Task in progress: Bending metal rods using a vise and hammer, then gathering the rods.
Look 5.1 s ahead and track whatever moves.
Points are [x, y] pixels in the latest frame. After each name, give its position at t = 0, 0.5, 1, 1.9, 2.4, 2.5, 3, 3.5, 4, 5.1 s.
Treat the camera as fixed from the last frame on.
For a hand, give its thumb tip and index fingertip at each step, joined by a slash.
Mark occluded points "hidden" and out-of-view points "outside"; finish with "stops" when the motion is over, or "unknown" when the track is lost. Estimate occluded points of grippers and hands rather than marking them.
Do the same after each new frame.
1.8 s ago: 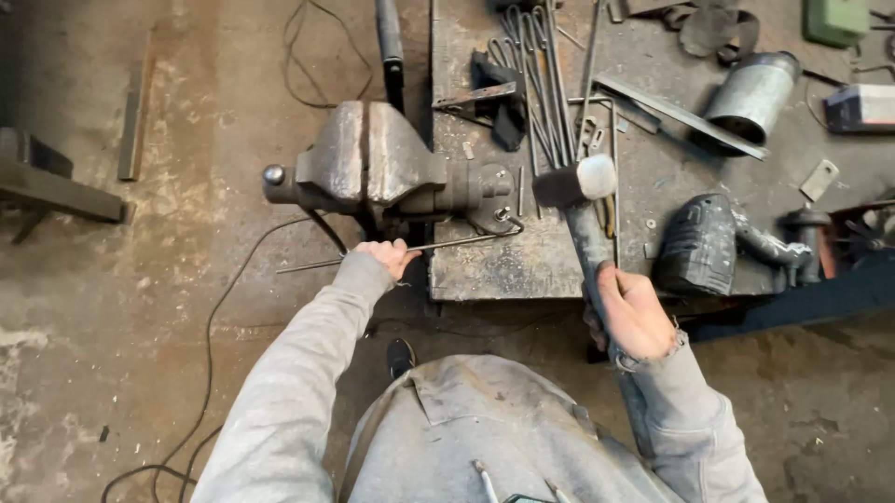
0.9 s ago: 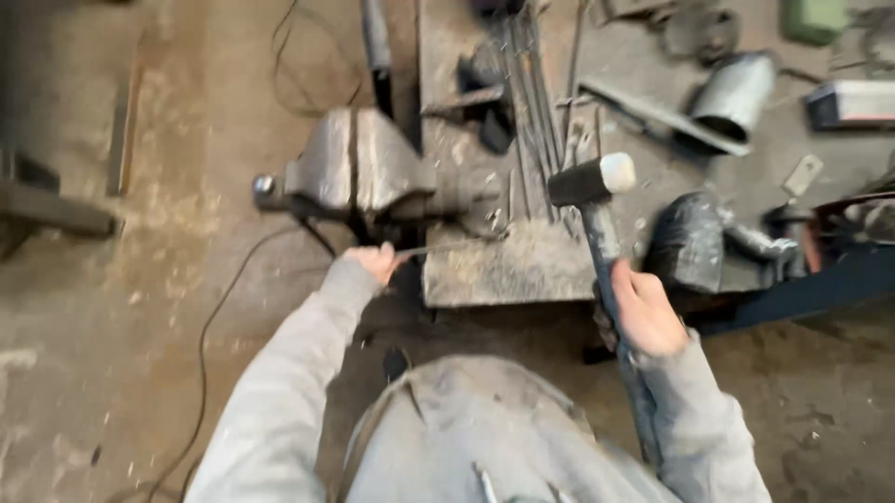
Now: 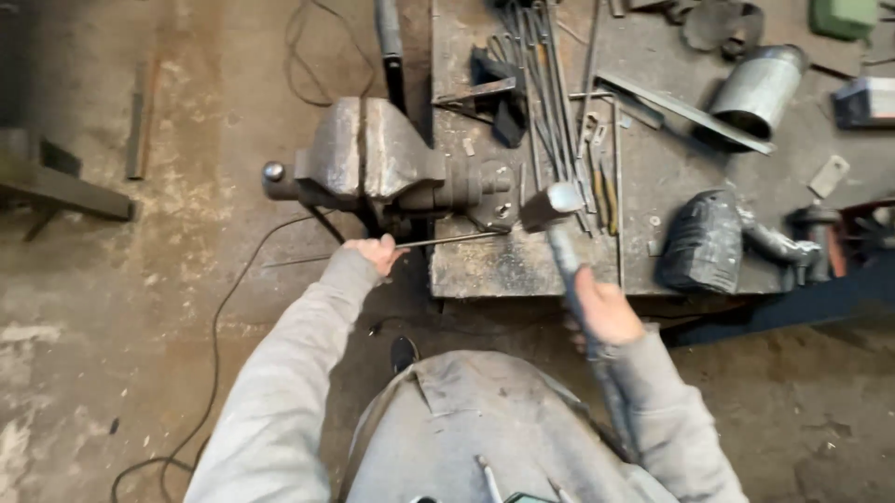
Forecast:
club hammer: [569, 270] [544, 255] [560, 265] [556, 273] [595, 249] [528, 262] [595, 251] [612, 243] [616, 252] [594, 250]
left hand: [404, 253]/[383, 247] [400, 250]/[379, 246] [406, 253]/[383, 248] [408, 258]/[390, 251] [410, 254]/[389, 245] [414, 248]/[391, 245] [394, 251]/[390, 247] [388, 243]/[388, 234] [393, 248]/[389, 240] [395, 247]/[388, 246]
right hand: [577, 266]/[567, 306] [554, 269]/[557, 303] [574, 266]/[564, 301] [552, 282]/[554, 308] [587, 268]/[578, 293] [532, 273]/[537, 308] [601, 270]/[588, 304] [620, 256]/[596, 294] [622, 268]/[608, 310] [606, 268]/[598, 307]

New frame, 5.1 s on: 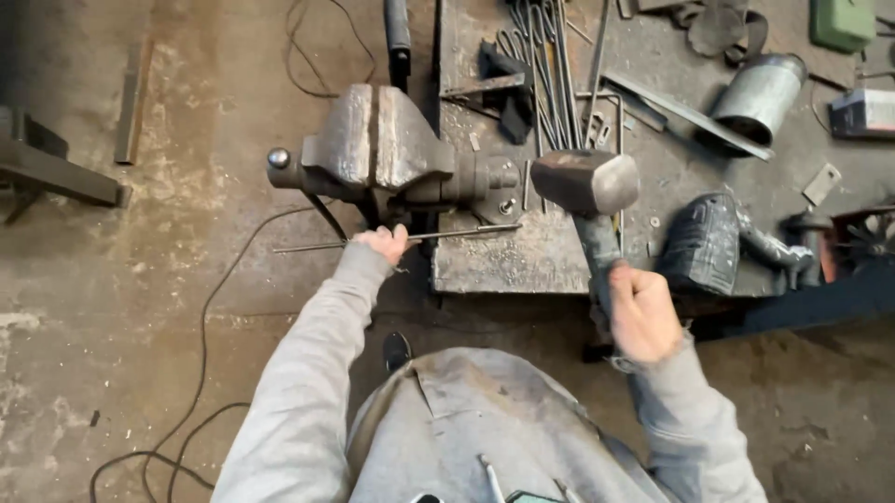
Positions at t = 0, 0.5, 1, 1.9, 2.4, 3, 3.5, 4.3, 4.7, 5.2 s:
club hammer: [603, 249] [565, 299] [614, 289] [806, 254] [570, 310] [584, 337] [615, 314] [561, 325] [565, 328] [661, 271]
metal rod with looped end: [400, 239] [414, 251] [414, 264] [412, 266] [411, 278] [413, 264] [414, 274] stops
left hand: [400, 239]/[392, 238] [428, 255]/[406, 252] [428, 264]/[407, 269] [429, 266]/[407, 273] [416, 286]/[413, 293] [416, 269]/[404, 266] [415, 279]/[405, 277] stops
right hand: [615, 267]/[604, 306] [582, 315]/[579, 345] [631, 312]/[614, 345] [820, 284]/[736, 294] [579, 322]/[576, 353] [581, 388]/[590, 404] [639, 359]/[624, 389] [571, 357]/[577, 383] [562, 368]/[564, 390] [665, 342]/[627, 355]

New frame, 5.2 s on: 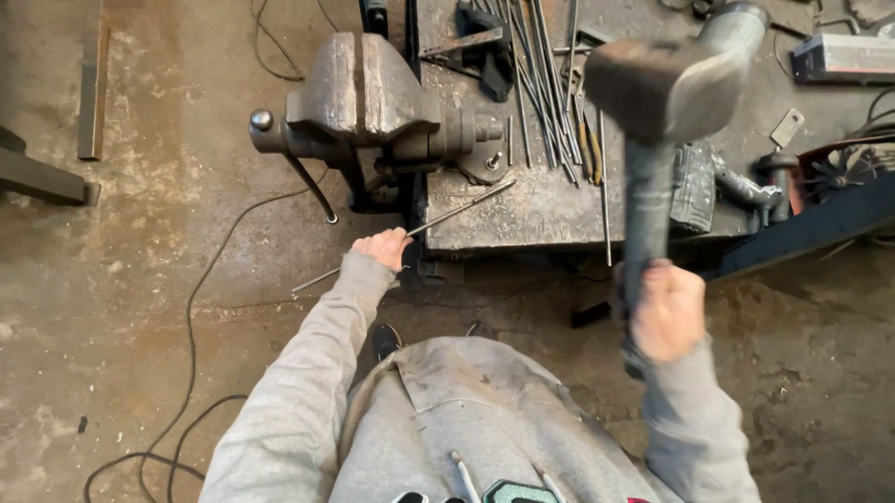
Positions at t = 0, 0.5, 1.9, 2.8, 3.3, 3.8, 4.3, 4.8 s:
club hammer: [649, 196] [503, 271] [578, 265] hidden hidden [579, 372] [619, 344] [620, 301]
metal rod with looped end: [407, 235] [406, 238] [479, 188] hidden hidden hidden hidden hidden
L-shaped metal rod: [604, 168] [604, 168] [604, 168] [606, 136] [576, 151] [513, 217] [457, 197] [420, 203]
left hand: [408, 241]/[400, 239] [409, 241]/[400, 241] [457, 230]/[449, 228] [618, 225]/[603, 225] [552, 221]/[542, 221] [449, 255]/[442, 243] [383, 221]/[363, 221] [345, 225]/[335, 224]
right hand: [657, 261]/[621, 282] [526, 298]/[532, 329] [583, 299]/[580, 328] unknown

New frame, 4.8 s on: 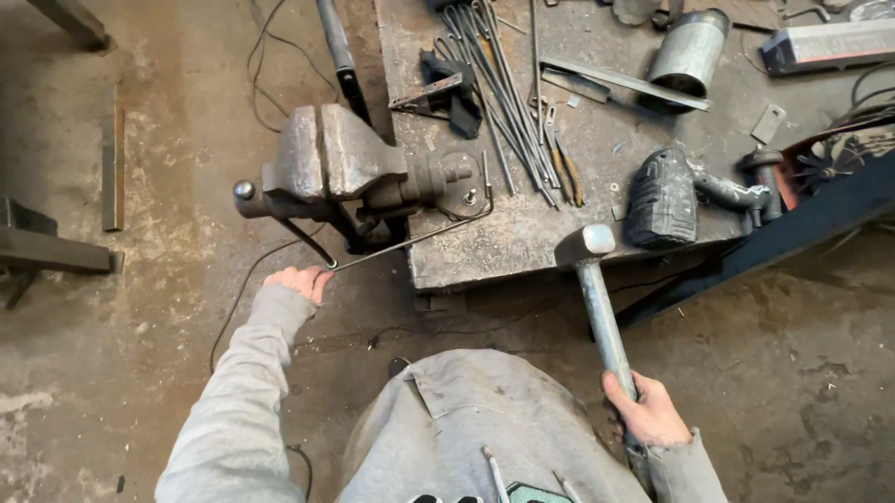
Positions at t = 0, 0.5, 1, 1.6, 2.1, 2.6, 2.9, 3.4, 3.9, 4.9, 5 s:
club hammer: [604, 324] [648, 239] [543, 279] [545, 283] [556, 266] [651, 204] [657, 212] [636, 218] [603, 232] [625, 221] [561, 256]
left hand: [329, 276]/[321, 275] [329, 277]/[313, 283] [327, 282]/[311, 285] [324, 283]/[312, 281] [328, 287]/[311, 292] [327, 285]/[309, 288] [326, 283]/[307, 288] [328, 282]/[307, 288] [322, 289]/[301, 291] [329, 292]/[304, 302] [329, 294]/[305, 304]
right hand: [605, 378]/[607, 395] [654, 308]/[627, 328] [549, 307]/[554, 328] [539, 304]/[549, 298] [546, 271]/[552, 295] [680, 220]/[625, 252] [684, 232]/[632, 262] [663, 224]/[617, 257] [622, 234]/[592, 282] [632, 248]/[606, 264] [558, 264]/[553, 292]

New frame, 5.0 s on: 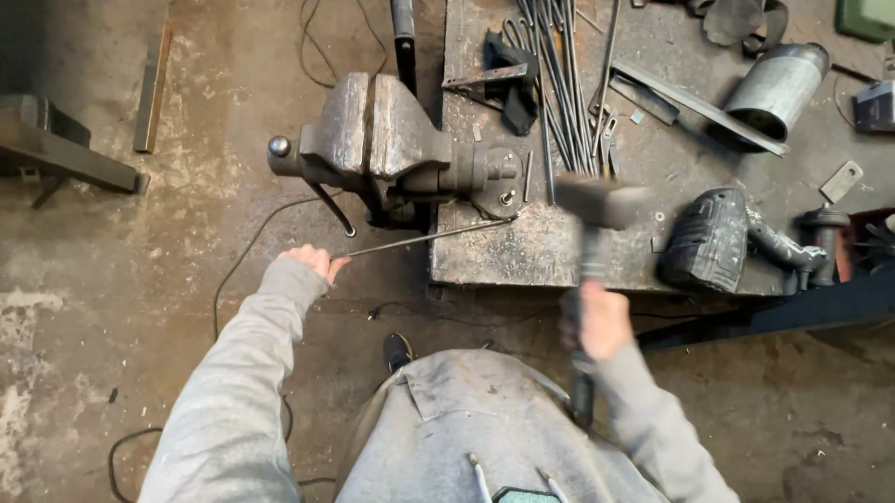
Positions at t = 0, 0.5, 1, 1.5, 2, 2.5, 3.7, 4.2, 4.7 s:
club hammer: [592, 272] [667, 254] [574, 273] [579, 260] [597, 256] [672, 242] [669, 223] [683, 239] [530, 306]
L-shaped metal rod: [413, 240] [415, 233] [415, 227] [415, 232] [412, 235] [419, 233] [419, 233] [419, 237] [444, 232]
left hand: [345, 262]/[319, 268] [354, 253]/[323, 248] [351, 246]/[321, 243] [351, 252]/[322, 250] [346, 257]/[316, 254] [359, 254]/[328, 254] [360, 254]/[328, 255] [360, 257]/[327, 258] [389, 252]/[361, 252]
right hand: [587, 280]/[574, 307] [681, 268]/[647, 303] [589, 281]/[576, 314] [580, 264]/[567, 304] [602, 261]/[586, 294] [673, 267]/[643, 300] [668, 253]/[632, 276] [677, 261]/[654, 296] [540, 318]/[548, 347]

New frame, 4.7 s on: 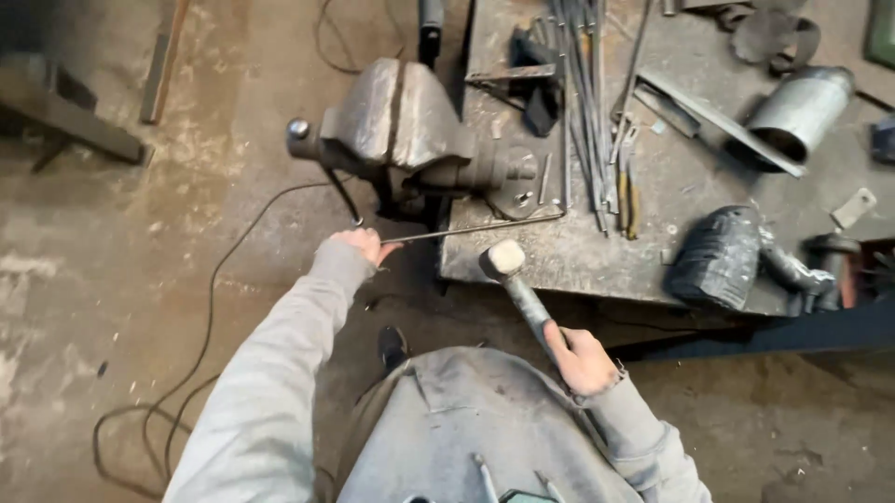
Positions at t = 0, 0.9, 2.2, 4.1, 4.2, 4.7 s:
club hammer: [536, 313] [598, 279] [601, 302] [578, 288] [578, 290] [581, 317]
left hand: [398, 247]/[369, 246] [393, 240]/[360, 241] [397, 244]/[382, 239] [396, 245]/[415, 219] [392, 240]/[417, 221] [412, 241]/[388, 235]
right hand: [546, 327]/[550, 356] [612, 291]/[597, 324] [592, 306]/[591, 336] [565, 299]/[567, 302] [565, 298]/[566, 306] [576, 329]/[565, 337]

